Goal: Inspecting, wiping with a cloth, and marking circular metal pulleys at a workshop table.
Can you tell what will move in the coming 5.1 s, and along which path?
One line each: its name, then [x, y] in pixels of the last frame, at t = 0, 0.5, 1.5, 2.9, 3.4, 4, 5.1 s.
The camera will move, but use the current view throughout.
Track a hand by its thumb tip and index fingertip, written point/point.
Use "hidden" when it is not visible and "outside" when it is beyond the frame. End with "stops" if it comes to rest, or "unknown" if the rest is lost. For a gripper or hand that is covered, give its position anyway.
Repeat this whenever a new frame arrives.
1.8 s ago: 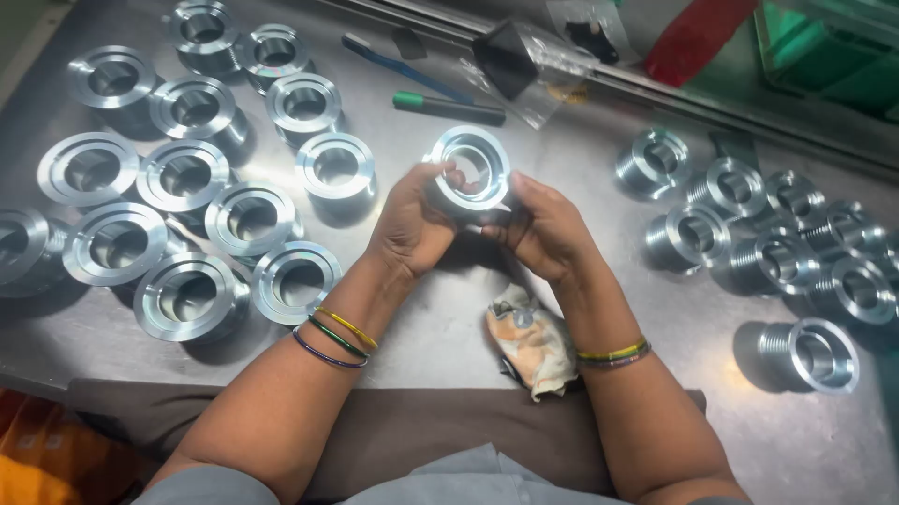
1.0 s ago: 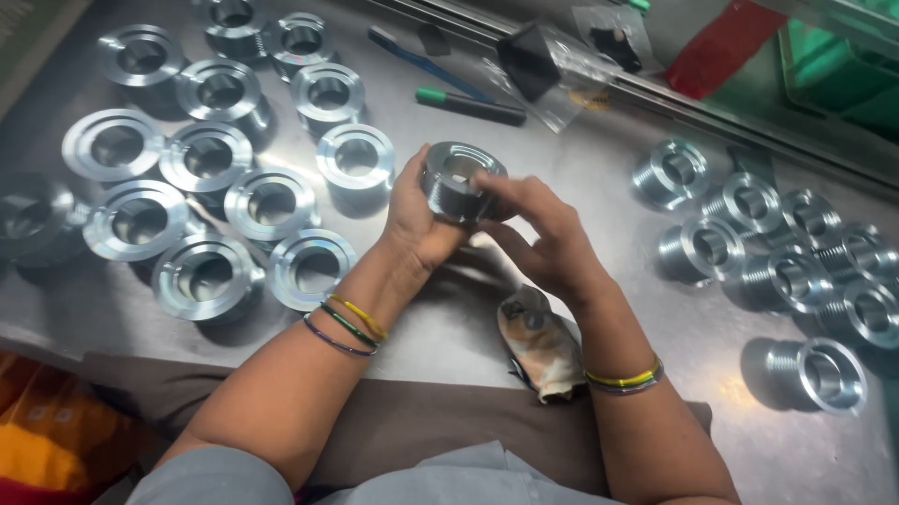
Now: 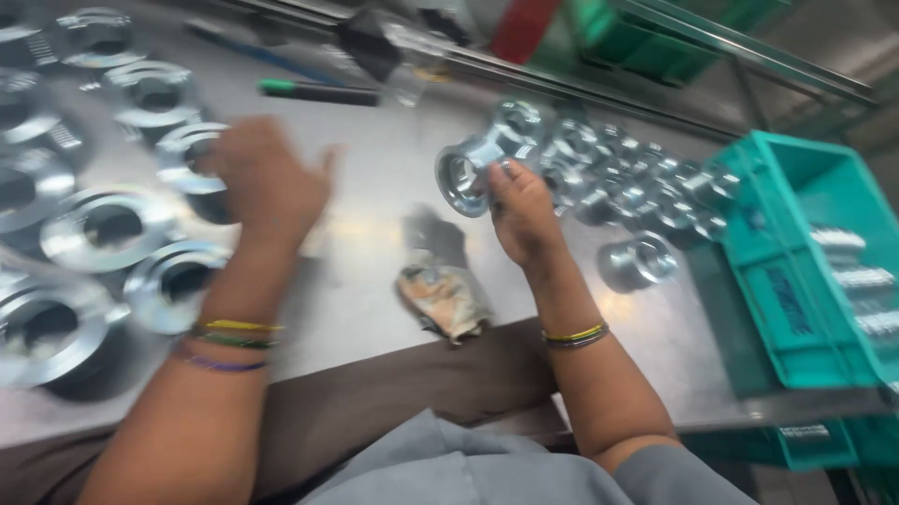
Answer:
grooved silver metal pulley: [468, 177] [669, 193] [667, 169] stops
grooved silver metal pulley: [190, 160] [284, 172] [325, 150] [362, 148] [377, 153] [336, 144] [291, 154]
left hand: [331, 150]/[270, 130] [315, 202]/[287, 209] [334, 207]/[329, 155] [336, 207]/[339, 160] [340, 212]/[344, 158] [247, 127]/[289, 138] [152, 116]/[277, 122]
right hand: [501, 165]/[483, 162] [644, 189]/[661, 179] [379, 132]/[308, 170] [377, 139]/[333, 152] [390, 127]/[336, 150] [371, 158]/[337, 165] [320, 235]/[297, 186]

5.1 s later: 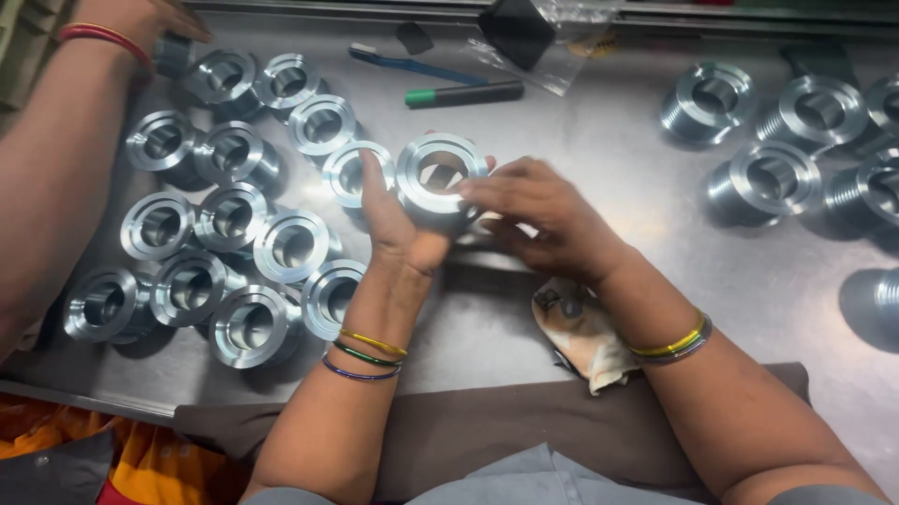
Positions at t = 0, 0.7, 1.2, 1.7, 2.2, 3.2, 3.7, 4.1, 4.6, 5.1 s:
grooved silver metal pulley: [441, 178] [715, 99] outside outside outside stops
grooved silver metal pulley: [357, 175] [357, 175] [424, 184] [462, 141] [500, 149] [514, 155] [505, 156] [507, 156] [496, 151] [508, 167]
left hand: [361, 151]/[449, 138] [512, 181]/[450, 149] [462, 204]/[432, 215] [491, 161]/[476, 142] [506, 198]/[499, 148] [518, 199]/[510, 149] [519, 200]/[509, 148] [519, 197]/[512, 155] [505, 173]/[505, 136] [477, 132]/[509, 139]
right hand: [480, 239]/[456, 199] [671, 142]/[675, 144] outside [622, 78]/[606, 82] [545, 119]/[488, 163] [548, 132]/[518, 139] [538, 138]/[513, 130] [536, 149]/[524, 119] [558, 126]/[523, 148] [530, 130]/[518, 136]

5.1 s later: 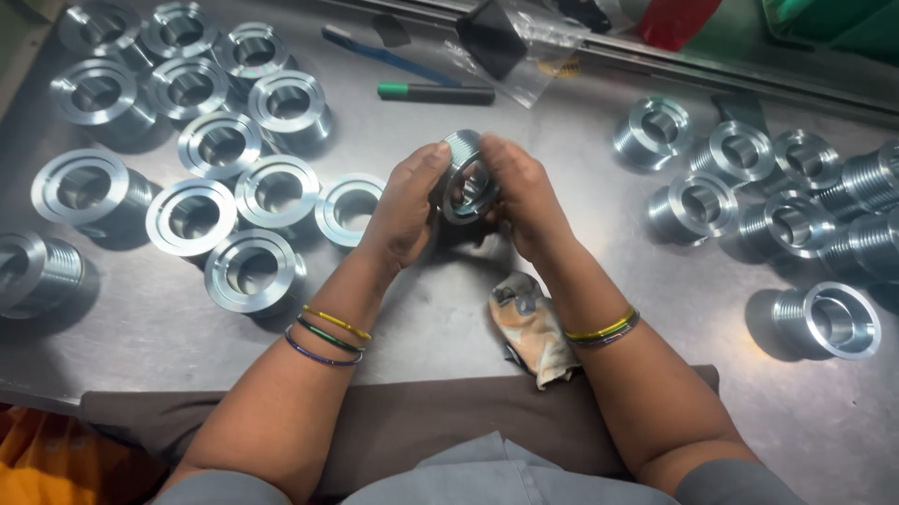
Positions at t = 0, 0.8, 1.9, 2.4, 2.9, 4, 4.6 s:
grooved silver metal pulley: [466, 177] [543, 161] [862, 130] stops
grooved silver metal pulley: [353, 210] [353, 210] [481, 156] [485, 157] [496, 154] [500, 163] [477, 148]
left hand: [434, 138]/[464, 151] [397, 118]/[479, 139] [488, 191]/[483, 153] [494, 201]/[487, 157] [488, 202]/[488, 158] [482, 209]/[487, 160] [426, 123]/[452, 138]
right hand: [485, 145]/[471, 150] [454, 229]/[456, 180] [541, 140]/[502, 153] [492, 173]/[481, 132] [504, 174]/[495, 123] [531, 128]/[495, 122] [465, 155]/[471, 119]

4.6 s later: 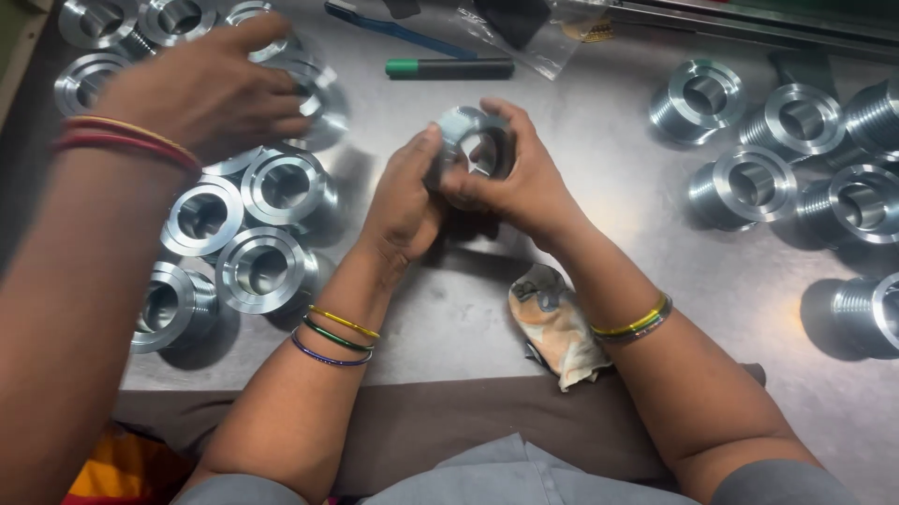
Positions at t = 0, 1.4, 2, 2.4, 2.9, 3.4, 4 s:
grooved silver metal pulley: [472, 151] [843, 121] [809, 111] [817, 110] [849, 102] [821, 97] [821, 97]
stained white and orange cloth: [556, 325] [556, 325] [556, 325] [556, 325] [556, 325] [581, 317] outside
left hand: [427, 127]/[455, 140] [442, 194]/[408, 174] [443, 201]/[406, 184] [445, 200]/[407, 182] [447, 196]/[411, 174] [453, 189]/[419, 166] [460, 193]/[422, 171]
right hand: [464, 158]/[474, 119] [794, 161]/[818, 140] [756, 149]/[790, 109] [759, 145]/[770, 113] [819, 80]/[834, 91] [572, 305]/[592, 271] [793, 95]/[818, 73]

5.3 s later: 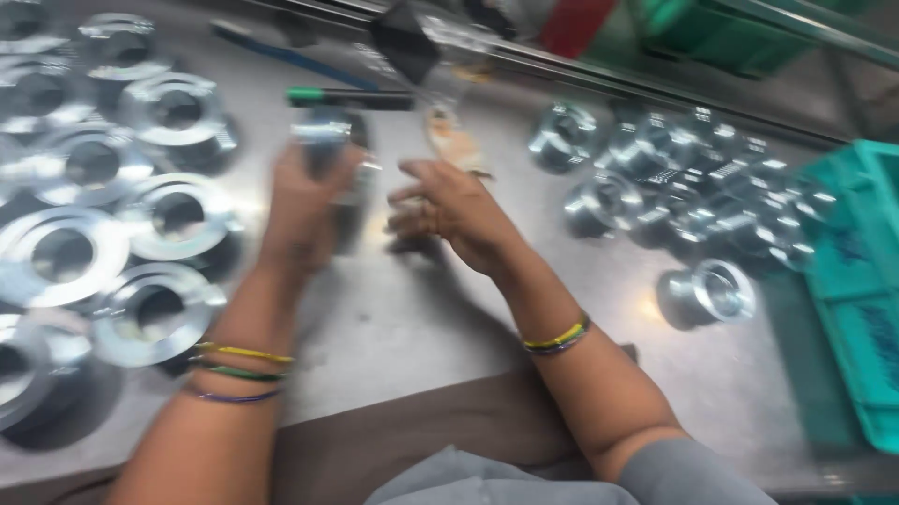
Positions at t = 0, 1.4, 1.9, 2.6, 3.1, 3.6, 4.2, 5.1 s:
grooved silver metal pulley: [329, 147] [393, 184] [396, 176] [392, 181] [371, 216] [561, 200] [757, 213] [756, 208]
grooved silver metal pulley: [177, 219] [177, 219] [177, 219] [177, 219] [177, 219] [177, 219] [273, 175] [426, 170]
left hand: [357, 157]/[346, 139] [406, 227]/[411, 176] [401, 209]/[407, 161] [346, 149]/[371, 157] [312, 140]/[409, 155] [418, 186]/[382, 155] [292, 165]/[263, 167] [414, 215]/[421, 176]
right hand: [426, 171]/[403, 167] [431, 162]/[406, 140] [451, 145]/[416, 155] [403, 222]/[407, 146] [408, 221]/[378, 179] [514, 249]/[535, 209] [683, 210]/[716, 182] [447, 154]/[422, 133]

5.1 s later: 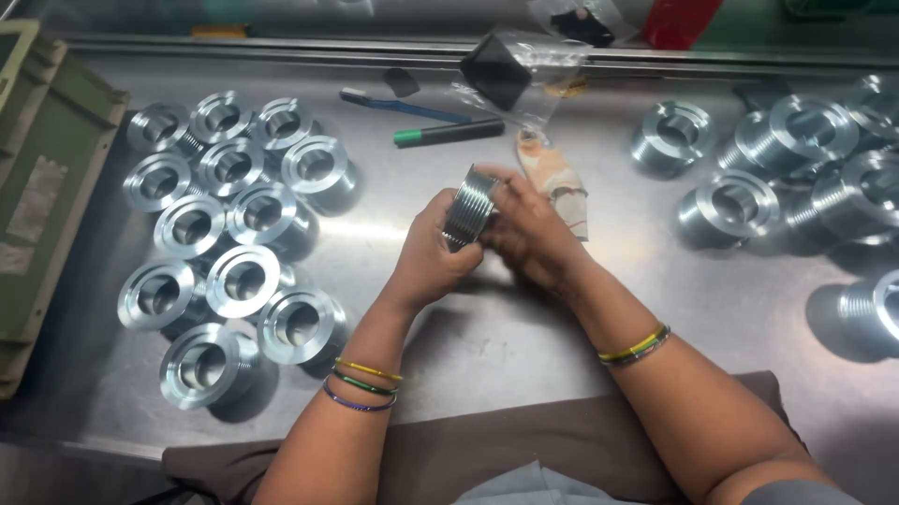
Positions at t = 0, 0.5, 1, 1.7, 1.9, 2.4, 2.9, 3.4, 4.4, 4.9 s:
grooved silver metal pulley: [469, 209] [472, 208] [472, 212] [484, 218] [461, 202] [456, 214] [434, 234] [637, 181] [751, 192] [737, 230]
grooved silver metal pulley: [319, 170] [319, 170] [319, 170] [319, 170] [319, 170] [319, 170] [319, 170] [319, 170] [381, 207] [394, 201]
left hand: [478, 248]/[481, 211] [476, 247]/[479, 209] [476, 254]/[477, 215] [480, 256]/[487, 224] [452, 208]/[458, 196] [426, 188]/[455, 204] [402, 179]/[473, 195] [425, 165]/[405, 152] [433, 219]/[408, 218] [425, 215]/[401, 185]
right hand: [498, 189]/[478, 173] [501, 174]/[465, 193] [478, 221]/[476, 178] [521, 178]/[483, 185] [516, 197]/[481, 208] [448, 248]/[467, 172] [443, 278]/[421, 239] [617, 217]/[627, 200] [728, 206]/[778, 168] [466, 197]/[466, 177]

